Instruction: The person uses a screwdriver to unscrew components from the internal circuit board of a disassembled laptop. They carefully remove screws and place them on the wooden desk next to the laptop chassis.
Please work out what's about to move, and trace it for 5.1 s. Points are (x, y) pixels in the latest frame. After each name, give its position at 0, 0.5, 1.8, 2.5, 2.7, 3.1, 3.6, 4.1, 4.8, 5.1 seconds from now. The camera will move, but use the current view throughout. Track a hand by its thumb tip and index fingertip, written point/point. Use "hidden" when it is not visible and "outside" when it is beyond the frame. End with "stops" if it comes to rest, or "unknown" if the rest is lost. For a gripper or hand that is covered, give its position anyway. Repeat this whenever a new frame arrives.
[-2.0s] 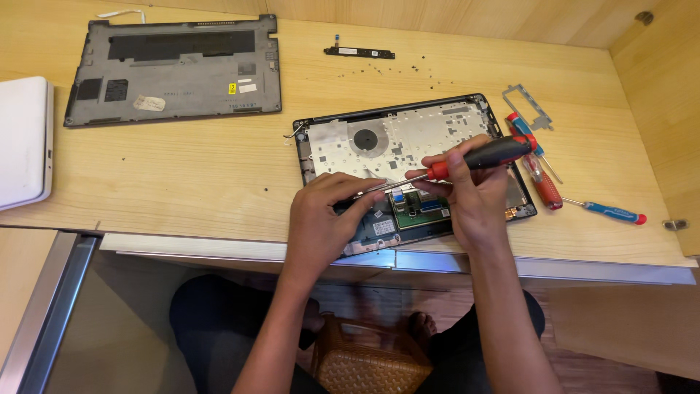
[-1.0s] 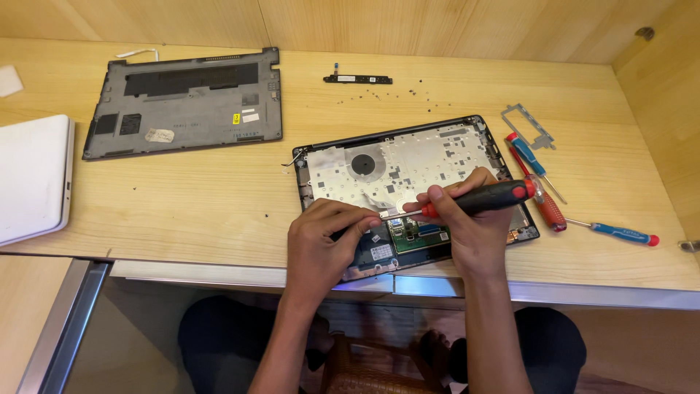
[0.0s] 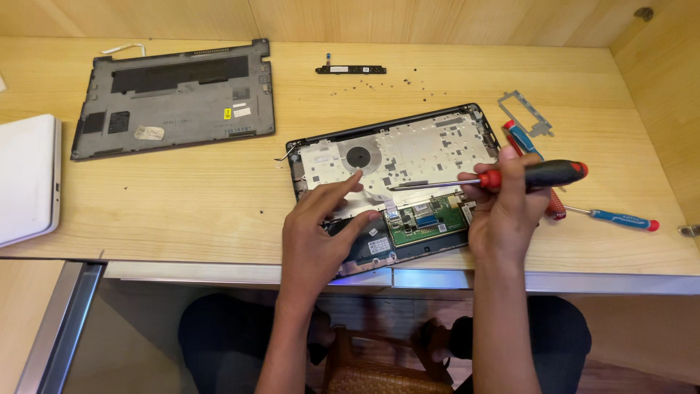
large red and black screwdriver: (509, 178) (499, 194) (506, 201) (501, 202) (502, 203) (500, 202) (504, 201) (498, 203) stops
left hand: (378, 212)/(364, 173) (378, 220)/(378, 196) (375, 214)/(376, 209) (378, 219)/(378, 214) (377, 219)/(376, 215) (377, 219)/(379, 214) (379, 222)/(378, 212) stops
right hand: (510, 147)/(507, 171) (496, 161)/(500, 183) (504, 171)/(512, 191) (502, 175)/(510, 194) (496, 173)/(505, 194) (496, 172)/(506, 194) (497, 169)/(504, 193) (491, 170)/(500, 195) (483, 173)/(499, 195) (483, 174)/(496, 195)

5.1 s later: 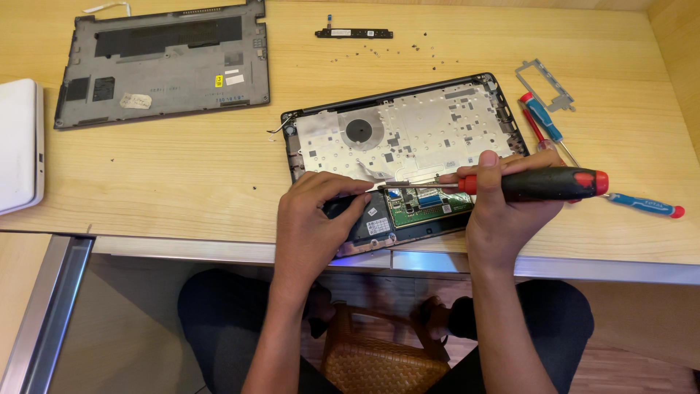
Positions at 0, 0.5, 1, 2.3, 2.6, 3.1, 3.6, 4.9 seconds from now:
large red and black screwdriver: (502, 184) (522, 184) (504, 176) (505, 87) (485, 169) (496, 179) (486, 226) (488, 221)
left hand: (367, 195)/(371, 188) (372, 194)/(376, 182) (370, 203)/(373, 192) (330, 170)/(337, 161) (355, 175)/(353, 171) (333, 171)/(347, 180) (335, 178)/(344, 200) (336, 179)/(348, 196)
right hand: (493, 150)/(507, 174) (515, 145)/(527, 172) (505, 138)/(509, 165) (505, 55)/(516, 62) (498, 148)/(505, 156) (518, 175)/(520, 167) (482, 218)/(517, 215) (486, 216)/(517, 214)

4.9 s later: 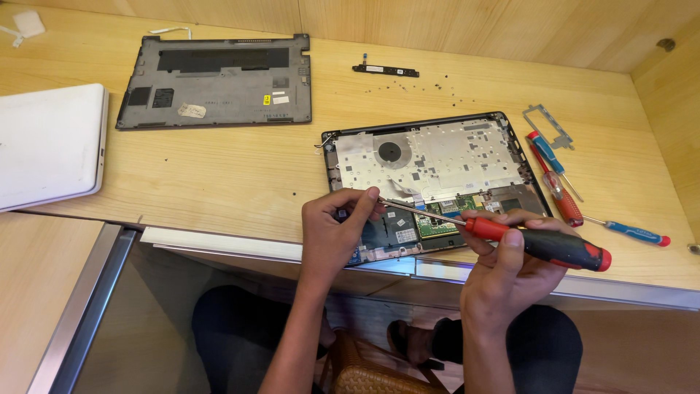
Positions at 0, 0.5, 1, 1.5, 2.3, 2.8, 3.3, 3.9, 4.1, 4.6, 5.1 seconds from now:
large red and black screwdriver: (510, 234) (516, 235) (526, 230) (521, 230) (526, 212) (525, 214) (524, 217) (516, 200) (516, 194) (515, 172) (517, 190)
left hand: (376, 191)/(383, 207) (373, 190)/(379, 204) (373, 193)/(378, 197) (374, 196)/(382, 207) (382, 198)/(385, 208) (379, 197)/(386, 209) (379, 197)/(387, 208) (380, 201)/(390, 188) (387, 205)/(392, 183) (398, 193)/(405, 176) (404, 192)/(413, 180)
right hand: (508, 229)/(535, 229) (516, 230)/(540, 228) (526, 223)/(554, 221) (520, 225)/(549, 221) (530, 201)/(551, 192) (529, 203)/(555, 198) (528, 208)/(553, 201) (527, 194)/(546, 185) (540, 187)/(544, 187) (526, 160)/(536, 158) (531, 180)/(536, 180)

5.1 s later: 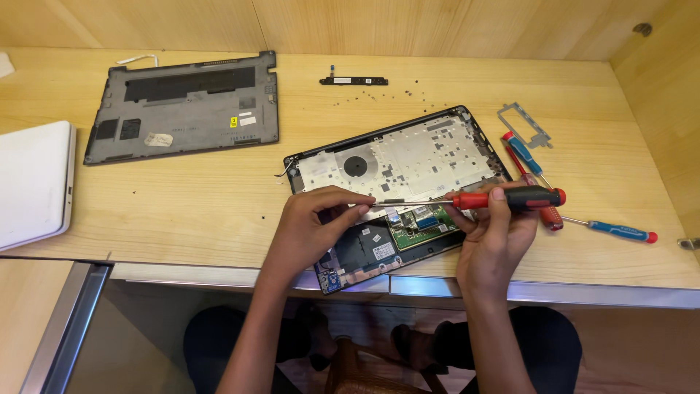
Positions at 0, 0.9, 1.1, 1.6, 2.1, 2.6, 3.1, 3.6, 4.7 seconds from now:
left hand: (367, 211)/(375, 198) (364, 212)/(366, 212) (363, 212)/(365, 213) (364, 212)/(366, 214) (364, 214)/(366, 213) (361, 207)/(368, 204) (365, 211)/(371, 205) (365, 210)/(370, 205) (374, 230)/(378, 217)
right hand: (498, 189)/(505, 187) (510, 196)/(515, 189) (505, 197)/(510, 190) (504, 197)/(514, 190) (505, 197)/(513, 189) (511, 195)/(519, 193) (505, 190)/(516, 193) (499, 188)/(514, 193) (509, 191)/(514, 195)

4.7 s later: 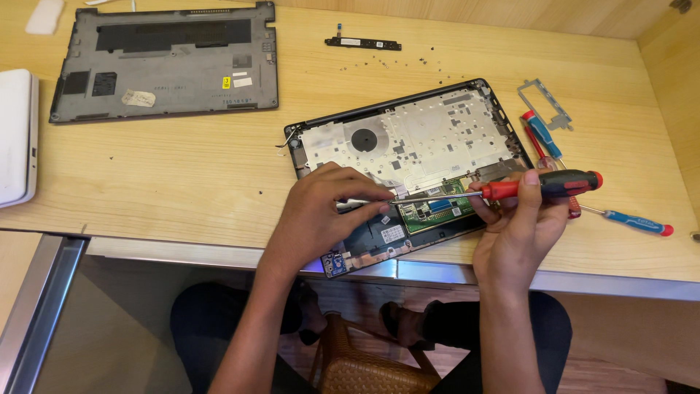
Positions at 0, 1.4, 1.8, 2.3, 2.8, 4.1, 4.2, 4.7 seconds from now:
large red and black screwdriver: (515, 188) (515, 191) (517, 193) (518, 194) (516, 195) (525, 200) stops
right hand: (534, 174)/(537, 177) (528, 179)/(539, 172) (531, 182)/(544, 179) (532, 183)/(543, 178) (530, 185)/(542, 178) (539, 190)/(549, 184) stops

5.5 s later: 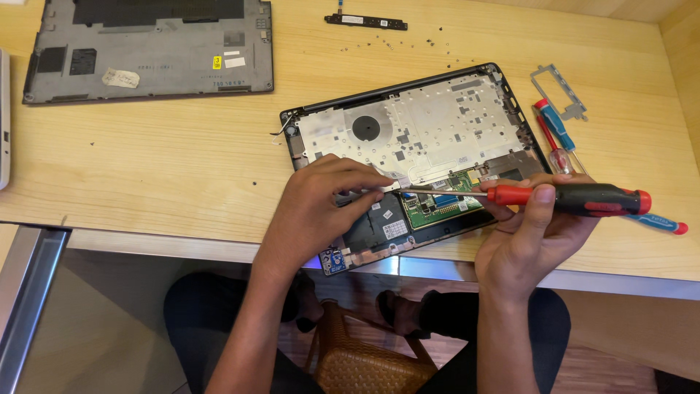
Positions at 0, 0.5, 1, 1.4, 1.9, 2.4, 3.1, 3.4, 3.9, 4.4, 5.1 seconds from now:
left hand: (382, 194)/(392, 181) (382, 195)/(389, 187) (382, 195)/(389, 187) (382, 194)/(389, 188) (384, 193)/(391, 182) (395, 201)/(392, 190) (392, 201)/(393, 198) (391, 200)/(391, 195) (395, 205)/(397, 179) (381, 182)/(387, 178) (384, 186)/(390, 181)

